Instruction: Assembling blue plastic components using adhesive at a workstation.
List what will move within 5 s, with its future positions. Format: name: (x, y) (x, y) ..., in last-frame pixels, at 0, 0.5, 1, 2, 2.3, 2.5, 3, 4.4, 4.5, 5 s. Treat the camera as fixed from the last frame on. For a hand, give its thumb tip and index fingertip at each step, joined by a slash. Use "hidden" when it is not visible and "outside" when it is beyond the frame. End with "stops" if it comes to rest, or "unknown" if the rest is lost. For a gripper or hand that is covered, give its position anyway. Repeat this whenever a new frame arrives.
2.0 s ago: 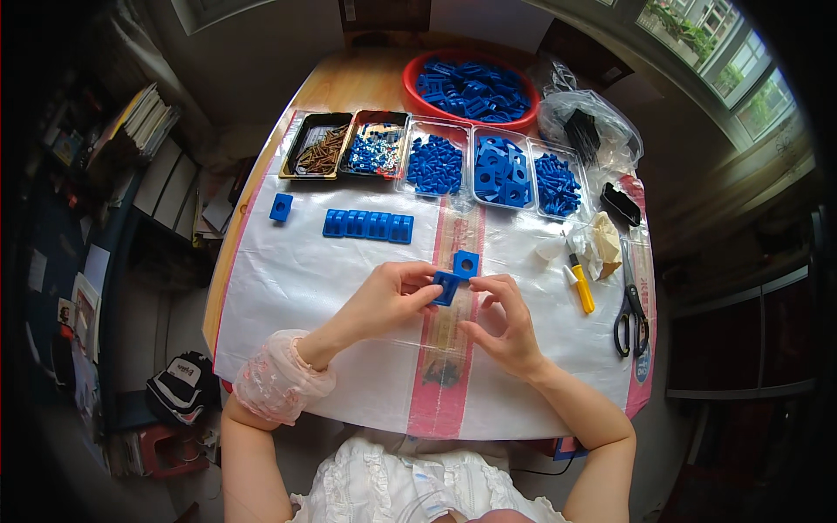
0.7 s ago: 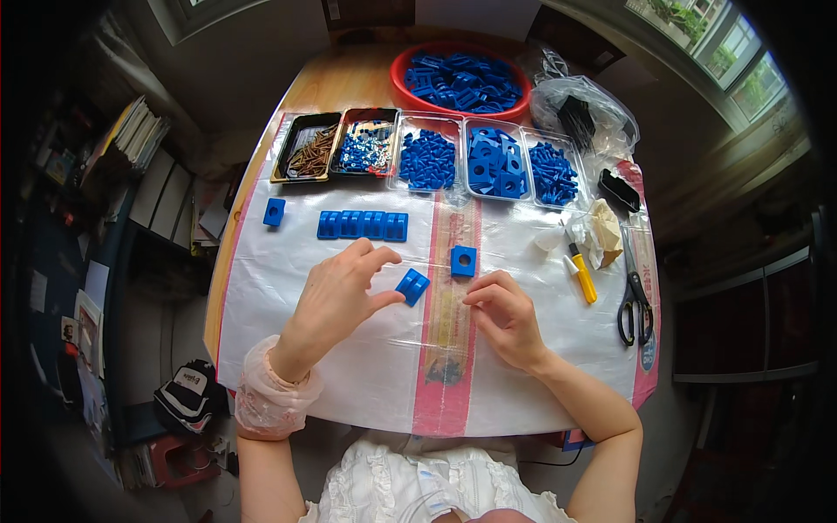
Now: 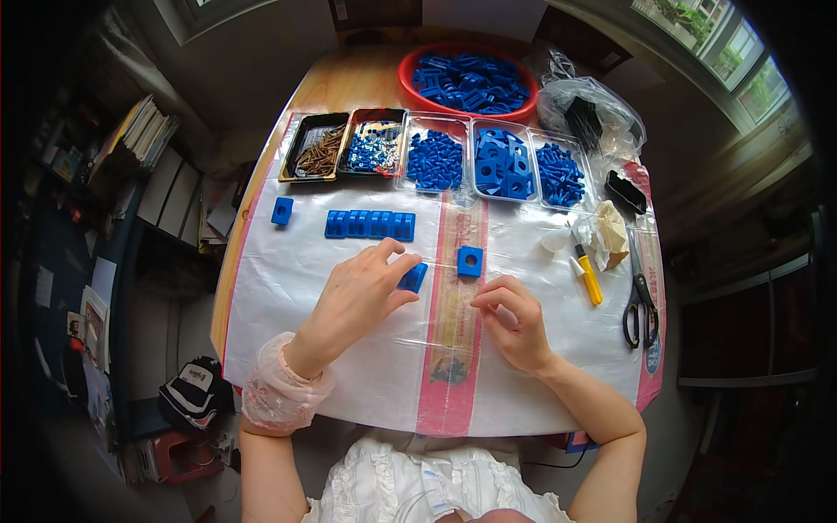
blue cover plate with round hole: (469, 260) (469, 260) (470, 259) (497, 291) (496, 293) (494, 297) (488, 292) (481, 284) stops
small white glue bottle: (553, 241) (553, 241) (553, 241) (553, 241) (553, 241) (553, 241) (553, 241) (569, 246) (568, 260) (575, 254)
left hand: (410, 290)/(416, 261) (451, 283)/(452, 255) (467, 277)/(469, 243) (479, 280)/(499, 291) (482, 287)/(504, 302) (481, 288)/(506, 301) (472, 281)/(498, 302) (465, 274)/(495, 292) (466, 273)/(495, 288) (459, 270)/(492, 281)
right hand: (487, 310)/(480, 304) (516, 293)/(513, 284) (501, 305)/(494, 299) (513, 280)/(508, 288) (511, 283)/(509, 293) (508, 286)/(507, 296) (516, 278)/(518, 288) (559, 251)/(567, 238) (565, 261)/(568, 250) (590, 246)/(573, 248)

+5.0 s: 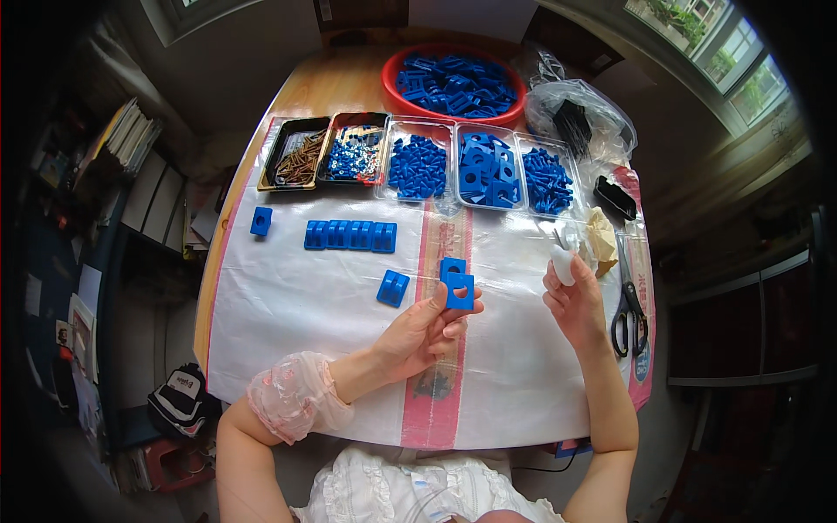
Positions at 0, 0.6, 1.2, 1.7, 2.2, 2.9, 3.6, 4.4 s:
small white glue bottle: (562, 264) (559, 272) (564, 279) (566, 282) (567, 283) (566, 283) (567, 283) hidden
right hand: (578, 257)/(561, 258) (568, 264)/(567, 273) (568, 267)/(572, 280) stops

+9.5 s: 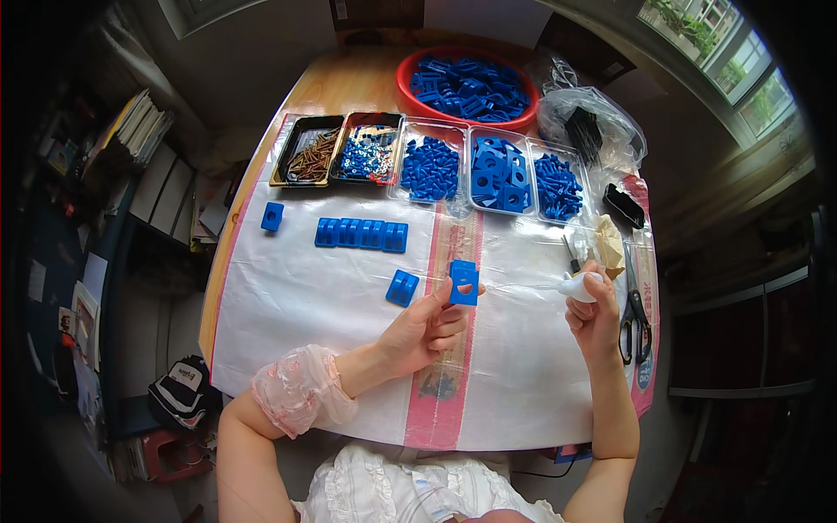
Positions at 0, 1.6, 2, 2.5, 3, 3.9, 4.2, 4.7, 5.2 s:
small white glue bottle: (581, 286) hidden hidden (578, 290) (574, 290) (565, 297) hidden hidden hidden

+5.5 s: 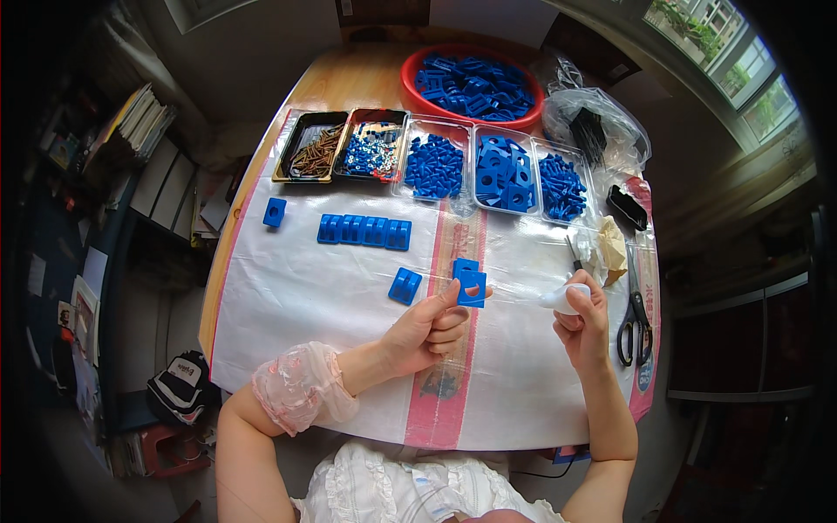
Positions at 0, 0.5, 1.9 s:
small white glue bottle: hidden (577, 283) (585, 249)

